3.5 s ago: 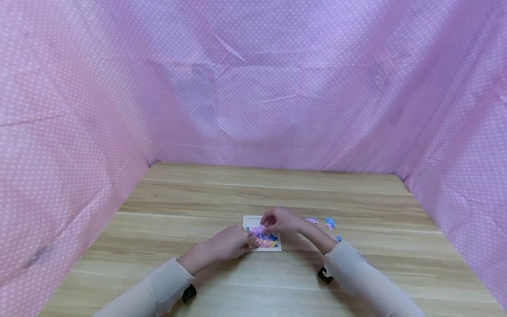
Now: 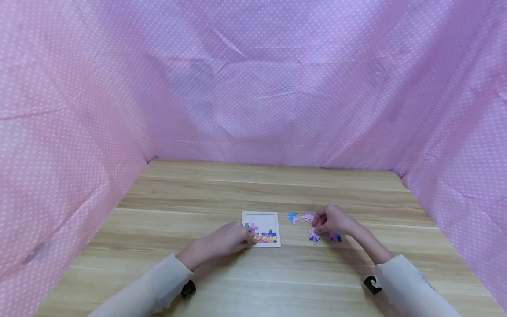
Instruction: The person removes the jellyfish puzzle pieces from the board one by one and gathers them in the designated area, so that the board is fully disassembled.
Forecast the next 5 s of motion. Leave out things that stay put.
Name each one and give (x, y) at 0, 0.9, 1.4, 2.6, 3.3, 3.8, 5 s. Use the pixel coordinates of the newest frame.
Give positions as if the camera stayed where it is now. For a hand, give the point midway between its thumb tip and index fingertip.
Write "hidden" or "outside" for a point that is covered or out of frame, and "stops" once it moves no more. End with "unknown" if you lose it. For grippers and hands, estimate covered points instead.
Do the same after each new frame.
green and pink puzzle piece: (251, 227) (251, 227) (251, 227) (252, 226) (252, 225) (254, 225) (265, 216)
right hand: (314, 232) (288, 220) (268, 221) (250, 229) (251, 228) (252, 229) (265, 218)

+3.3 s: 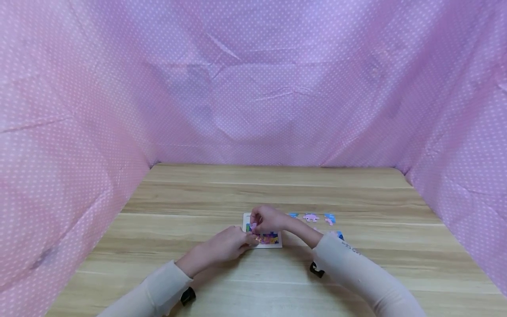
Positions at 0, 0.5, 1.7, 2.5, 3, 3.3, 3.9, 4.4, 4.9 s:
green and pink puzzle piece: (253, 227) (254, 227) (266, 218) (297, 228) (297, 231) stops
right hand: (252, 231) (252, 231) (265, 220) (297, 230) (298, 233) (298, 234) (298, 234) (285, 226) (270, 237)

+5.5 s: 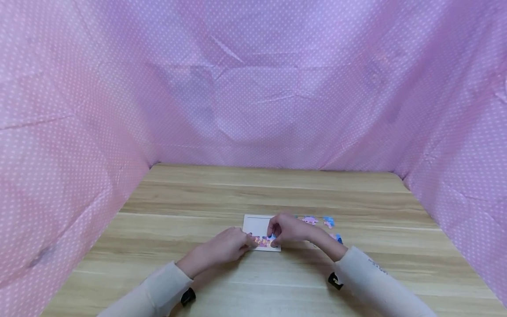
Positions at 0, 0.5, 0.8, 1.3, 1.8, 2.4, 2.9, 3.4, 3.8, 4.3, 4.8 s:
blue and yellow corner puzzle piece: (273, 241) (273, 240) (275, 238) (285, 238) (303, 242) (323, 253) (334, 258) stops
right hand: (270, 244) (271, 241) (275, 238) (283, 237) (303, 239) (323, 251) (333, 256) (331, 252) (312, 240) (280, 235) (261, 235)

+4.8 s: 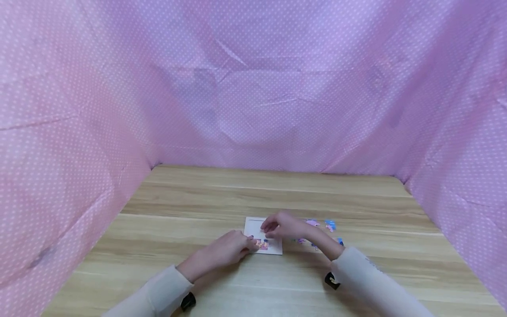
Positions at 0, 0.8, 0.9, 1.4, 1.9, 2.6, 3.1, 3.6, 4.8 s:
pink and orange puzzle piece: (263, 245) (263, 244) (262, 244) (263, 244) (267, 241) (295, 241) (316, 251) stops
right hand: (262, 236) (259, 248) (260, 248) (261, 247) (266, 242) (293, 239) (314, 249) (317, 252) (282, 234)

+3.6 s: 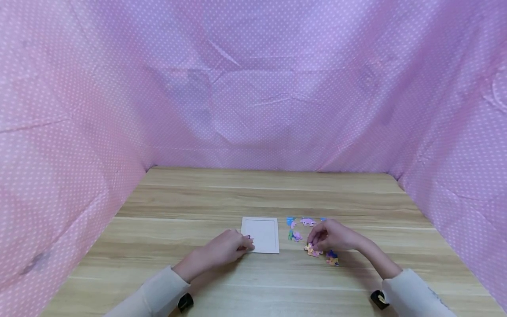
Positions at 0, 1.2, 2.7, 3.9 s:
yellow corner puzzle piece: (250, 241) (250, 241) (248, 240) (290, 247)
left hand: (249, 254) (246, 251) (240, 259) (239, 255)
right hand: (312, 250) (278, 233) (245, 245) (287, 245)

